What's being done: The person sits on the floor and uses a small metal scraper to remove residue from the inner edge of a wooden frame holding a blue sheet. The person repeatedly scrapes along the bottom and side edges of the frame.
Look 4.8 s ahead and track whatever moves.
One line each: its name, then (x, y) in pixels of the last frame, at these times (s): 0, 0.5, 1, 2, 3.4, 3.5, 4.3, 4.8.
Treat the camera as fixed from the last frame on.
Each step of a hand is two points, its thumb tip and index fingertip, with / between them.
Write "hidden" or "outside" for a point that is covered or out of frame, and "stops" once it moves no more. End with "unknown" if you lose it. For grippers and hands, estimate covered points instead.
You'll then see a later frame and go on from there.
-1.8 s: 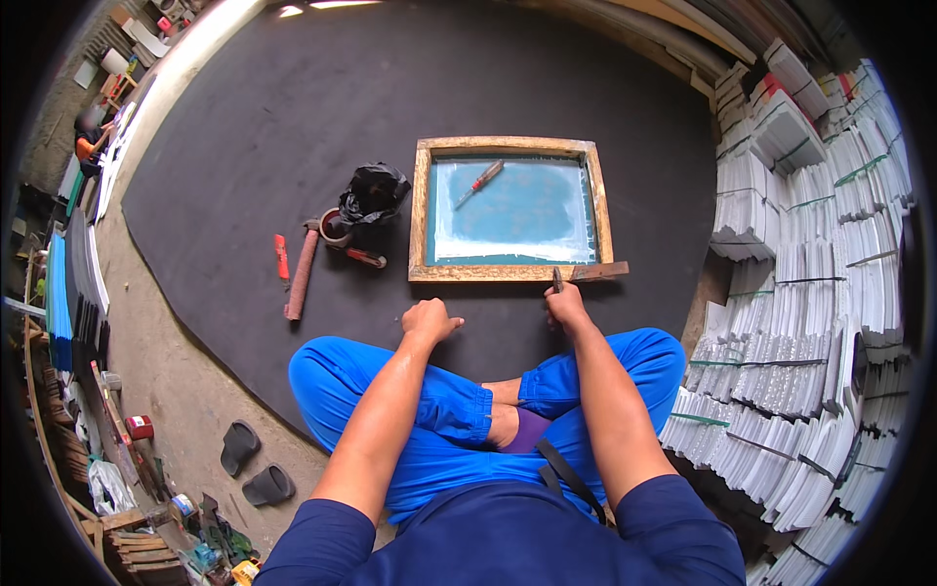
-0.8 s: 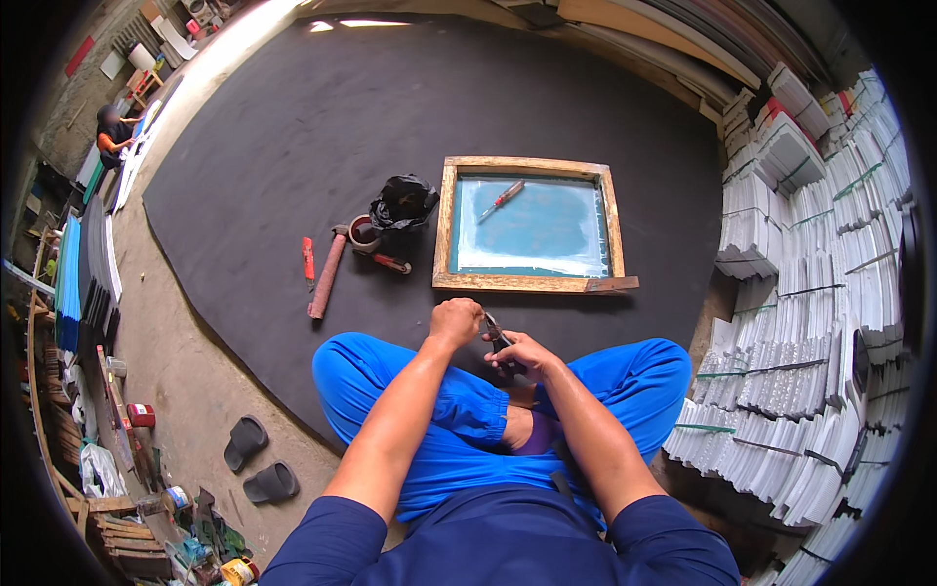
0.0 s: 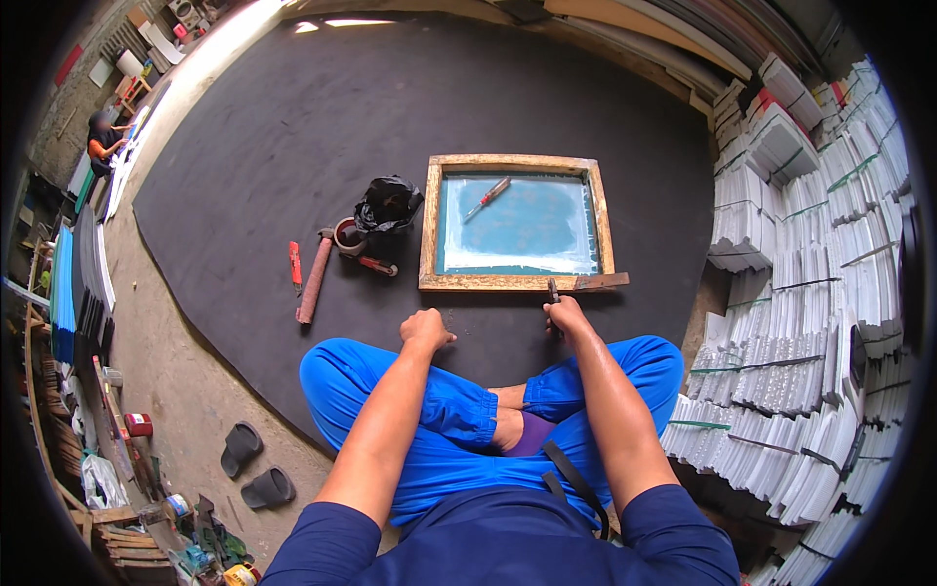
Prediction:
small dark metal pliers: (555, 300) (559, 301) (558, 301) (508, 327) (555, 301) (555, 302) (513, 327) (484, 346)
left hand: (454, 340)/(434, 328) (463, 337)/(443, 328) (472, 333)/(450, 329) (479, 319)/(478, 302) (460, 341)/(439, 329) (462, 341)/(442, 329) (475, 326)/(469, 313) (462, 328)/(459, 326)
right hand: (544, 305)/(546, 310) (559, 310)/(560, 314) (556, 312)/(560, 302) (505, 344)/(503, 337) (547, 307)/(551, 311) (548, 308)/(552, 310) (509, 346)/(508, 337) (477, 355)/(477, 352)

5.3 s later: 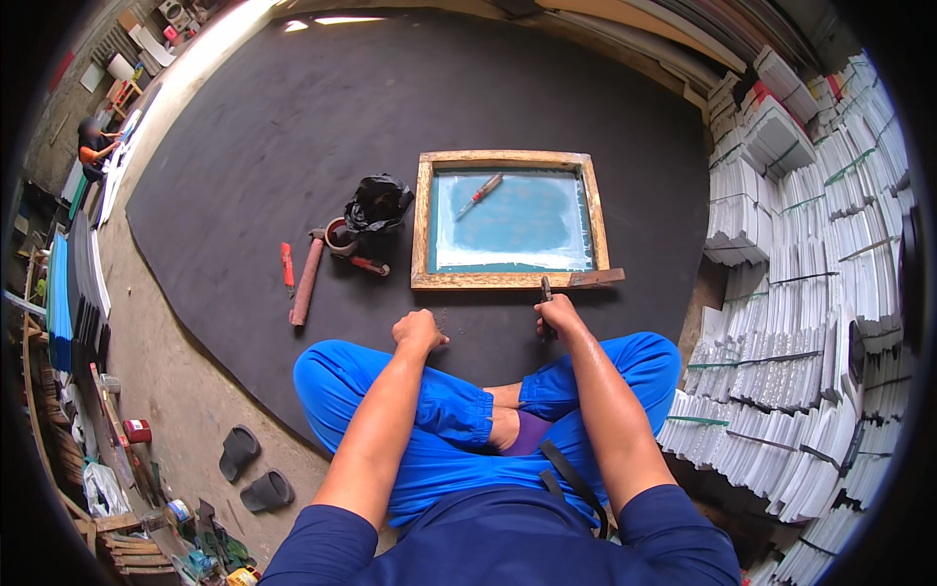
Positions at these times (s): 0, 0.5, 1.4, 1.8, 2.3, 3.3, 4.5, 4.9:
small dark metal pliers: (548, 299) (551, 296) (549, 296) (489, 333) (479, 335) (542, 296) (473, 344) (505, 325)
left hand: (445, 341)/(427, 329) (459, 336)/(436, 328) (464, 330)/(443, 328) (465, 328)/(463, 314) (439, 333)/(431, 324) (462, 329)/(442, 327) (447, 329)/(448, 325) (430, 334)/(425, 326)
right hand: (536, 306)/(538, 310) (547, 302)/(547, 307) (545, 306)/(541, 304) (488, 348)/(482, 338) (469, 343)/(471, 338) (532, 306)/(533, 309) (467, 362)/(463, 352) (495, 333)/(497, 336)

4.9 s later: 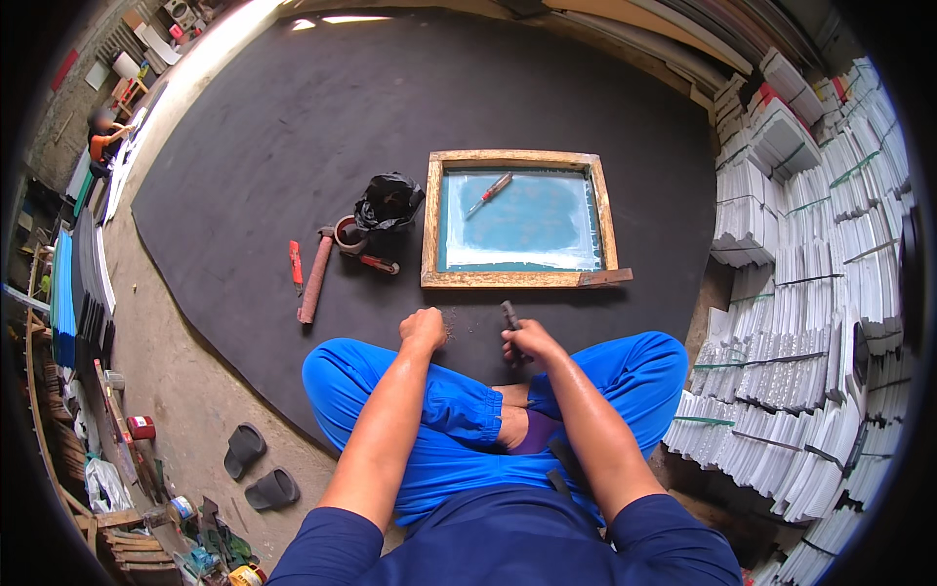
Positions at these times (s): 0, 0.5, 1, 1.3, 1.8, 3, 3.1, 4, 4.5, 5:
small dark metal pliers: (514, 324) (551, 295) (554, 295) (553, 295) (490, 336) (548, 299) (548, 300) (548, 298) (476, 336) (464, 344)
left hand: (439, 332)/(433, 325) (461, 337)/(440, 328) (469, 333)/(448, 329) (468, 330)/(448, 327) (472, 324)/(469, 313) (464, 337)/(443, 330) (464, 338)/(444, 331) (468, 329)/(450, 327) (457, 320)/(455, 315) (433, 326)/(432, 322)
right hand: (503, 332)/(506, 334) (541, 300)/(544, 307) (555, 304)/(552, 311) (548, 304)/(546, 308) (486, 351)/(484, 347) (537, 304)/(539, 309) (537, 305)/(539, 310) (535, 304)/(533, 306) (473, 348)/(470, 344) (457, 353)/(461, 355)

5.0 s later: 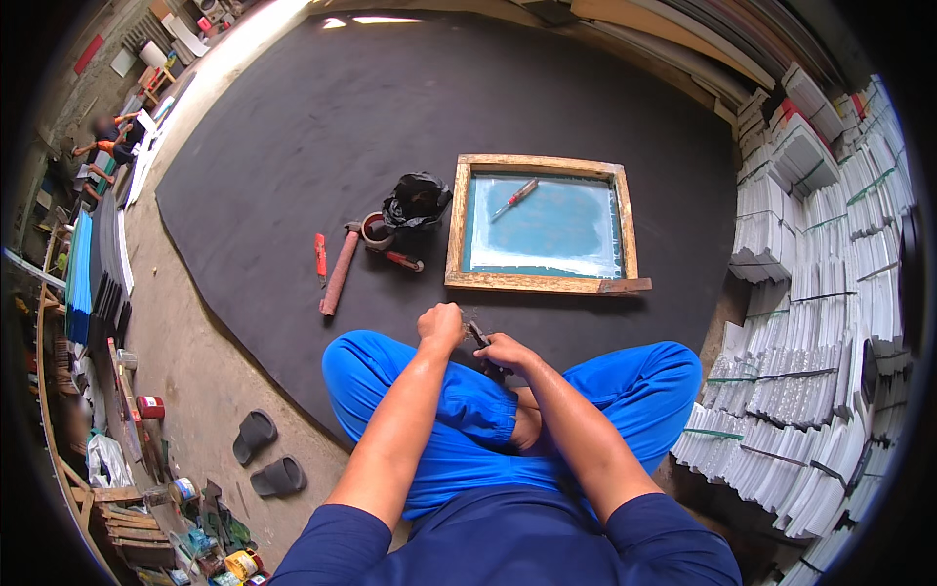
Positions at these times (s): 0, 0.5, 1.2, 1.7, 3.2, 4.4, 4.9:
small dark metal pliers: (483, 344) (559, 310) (564, 301) (564, 302) (558, 310) (561, 305) (563, 303)
left hand: (454, 325)/(452, 321) (487, 328)/(480, 307) (497, 327)/(488, 310) (496, 325)/(487, 312) (502, 327)/(494, 322) stops
right hand: (475, 353)/(479, 355) (546, 318)/(553, 325) (564, 310)/(564, 314) (557, 308)/(555, 312) (547, 311)/(546, 307) (549, 306)/(553, 312) (561, 309)/(561, 312)

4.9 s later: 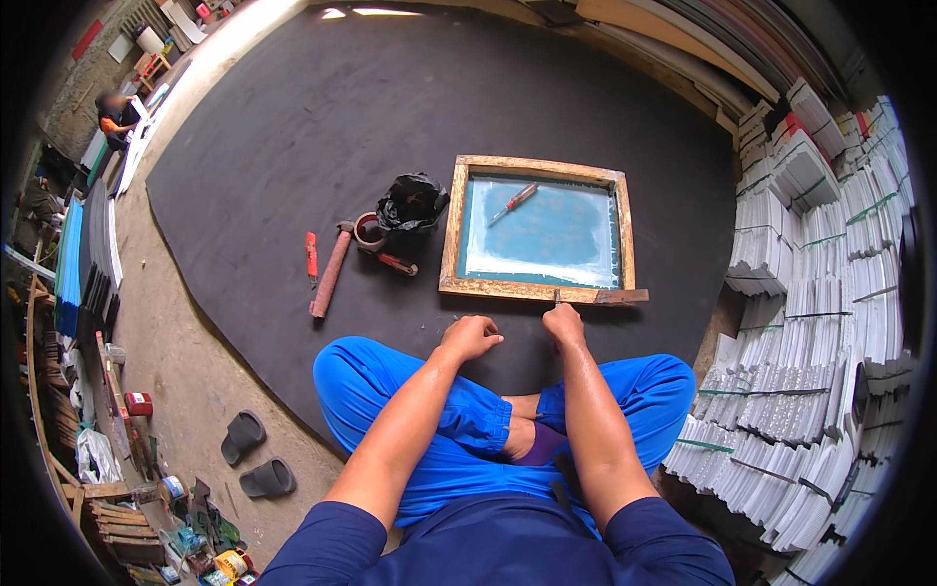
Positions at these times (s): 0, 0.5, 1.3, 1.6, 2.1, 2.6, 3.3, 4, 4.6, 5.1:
small dark metal pliers: (558, 311) (559, 313) (482, 346) (481, 358) (539, 332) (563, 328) stops
left hand: (501, 338)/(493, 331) (503, 342)/(496, 334) (469, 316)/(466, 326) (453, 323)/(450, 335) (518, 315)/(514, 301) (543, 304)/(546, 294) (546, 297)/(546, 290) (547, 296)/(543, 288) (551, 307)/(548, 296) (547, 304)/(548, 302)
right hand: (556, 317)/(556, 320) (553, 321)/(557, 319) (475, 358)/(472, 353) (475, 367)/(474, 365) (527, 339)/(528, 325) (554, 332)/(555, 317) (552, 337)/(554, 322) stops

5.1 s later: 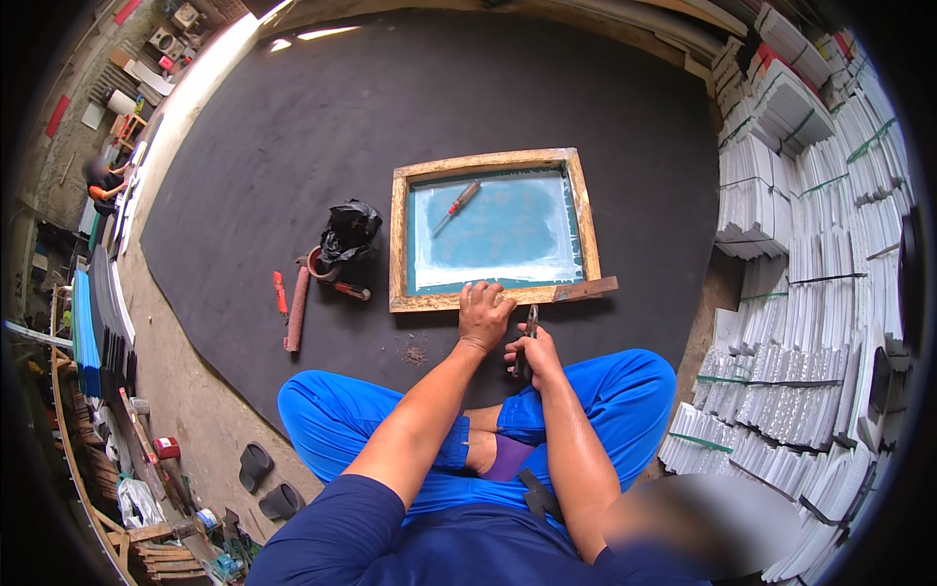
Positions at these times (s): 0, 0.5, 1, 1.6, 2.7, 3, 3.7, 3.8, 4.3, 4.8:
small dark metal pliers: (530, 333) (529, 334) (513, 328) (523, 309) (523, 318) (469, 357) (524, 315) (527, 312) (523, 310) (500, 333)
left hand: (509, 307)/(510, 304) (509, 305)/(507, 301) (443, 351)/(437, 343) (467, 338)/(456, 326) (472, 362)/(480, 332) (447, 353)/(440, 340) (452, 333)/(445, 333) (453, 336)/(446, 336) (460, 334)/(453, 331) (460, 334)/(458, 318)
right hand: (515, 343)/(521, 324) (516, 342)/(520, 325) (502, 338)/(504, 329) (516, 320)/(518, 324) (514, 331)/(511, 327) (462, 370)/(458, 362) (513, 329)/(518, 328) (519, 324)/(524, 325) (520, 321)/(525, 321) (495, 343)/(495, 343)

